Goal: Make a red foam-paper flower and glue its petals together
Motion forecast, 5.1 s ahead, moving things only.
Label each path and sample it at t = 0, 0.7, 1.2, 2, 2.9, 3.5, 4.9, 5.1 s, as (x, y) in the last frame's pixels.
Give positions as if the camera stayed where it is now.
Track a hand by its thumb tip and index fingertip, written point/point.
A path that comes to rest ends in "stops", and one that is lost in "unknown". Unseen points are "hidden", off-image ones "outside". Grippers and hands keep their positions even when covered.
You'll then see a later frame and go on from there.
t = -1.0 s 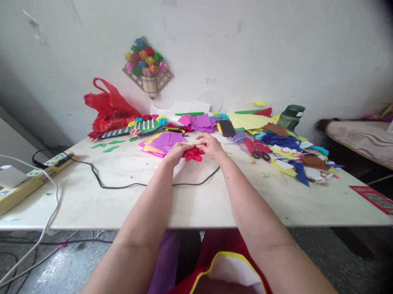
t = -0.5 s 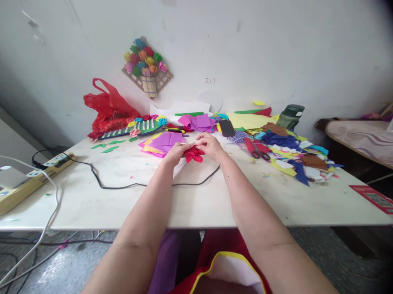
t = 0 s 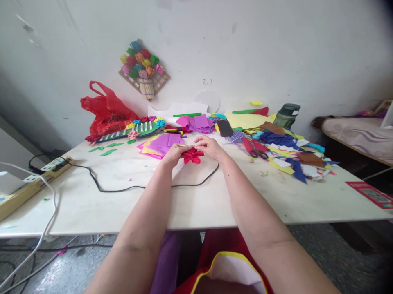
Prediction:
right hand: (194, 147)/(194, 150) (196, 148)/(195, 149) (196, 149)/(201, 155) (195, 151)/(199, 153) (193, 147)/(193, 148) (192, 149)/(193, 151) (195, 150)/(189, 150) (195, 149)/(189, 148)

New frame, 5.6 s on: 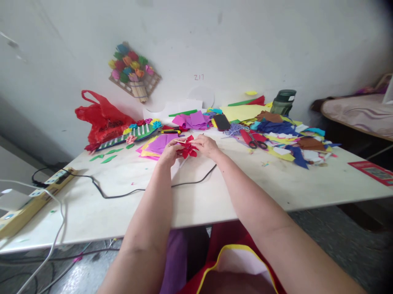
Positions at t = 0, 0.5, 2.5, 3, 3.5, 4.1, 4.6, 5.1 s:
left hand: (184, 147)/(184, 140) (185, 143)/(180, 132) (185, 149)/(186, 145) (183, 148)/(185, 145) (186, 144)/(186, 147) stops

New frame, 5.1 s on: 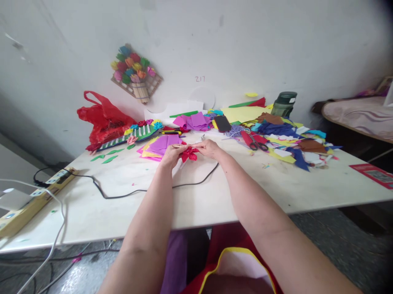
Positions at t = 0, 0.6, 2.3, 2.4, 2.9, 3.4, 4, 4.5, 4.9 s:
left hand: (190, 146)/(188, 149) (188, 142)/(187, 147) (190, 147)/(187, 149) (190, 147)/(188, 149) (189, 142)/(188, 147) (188, 144)/(186, 147) (189, 147)/(186, 148) (190, 144)/(188, 147) (174, 131)/(186, 144)

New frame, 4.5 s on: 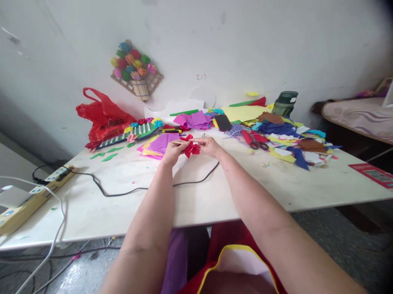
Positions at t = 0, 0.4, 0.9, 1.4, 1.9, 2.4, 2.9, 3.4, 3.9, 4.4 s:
red foam-paper flower: (190, 147) (189, 146) (188, 145) (189, 146) (190, 147) (187, 144) (180, 142) stops
white hot glue gun: hidden hidden hidden hidden hidden hidden (203, 145) (203, 145) (199, 145) (209, 134)
thin wooden stick: (191, 143) (194, 143) (194, 143) (194, 143) (194, 143) (195, 142) (207, 139) (219, 145) (233, 152) (233, 152)
left hand: (191, 142)/(189, 145) (175, 129)/(187, 142) (181, 135)/(182, 137) (184, 141)/(185, 141) (190, 143)/(189, 144) (185, 140)/(184, 142) (179, 136)/(178, 139) stops

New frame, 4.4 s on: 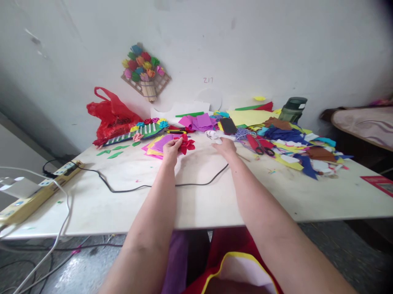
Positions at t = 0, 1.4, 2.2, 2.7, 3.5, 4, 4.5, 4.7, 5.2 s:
white hot glue gun: (214, 136) (206, 138) (205, 138) (205, 139) (206, 137) (205, 138) (202, 141) (205, 136) (216, 127)
right hand: (213, 144)/(215, 143) (199, 148)/(207, 150) (201, 148)/(205, 150) (202, 148)/(202, 146) (201, 147)/(203, 147) (201, 149)/(201, 145) (200, 149)/(202, 145) (200, 146)/(204, 145) (209, 130)/(207, 137)

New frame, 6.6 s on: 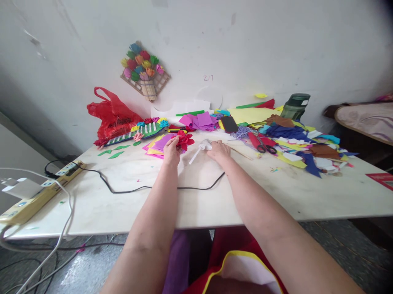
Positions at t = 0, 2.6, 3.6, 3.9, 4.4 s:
red foam-paper flower: (184, 140) (194, 147) stops
left hand: (180, 136)/(179, 137) (191, 140)/(190, 142) (190, 143)/(190, 145) (193, 142)/(193, 140) (191, 145)/(192, 138)
right hand: (206, 150)/(211, 146) (199, 144)/(199, 144) stops

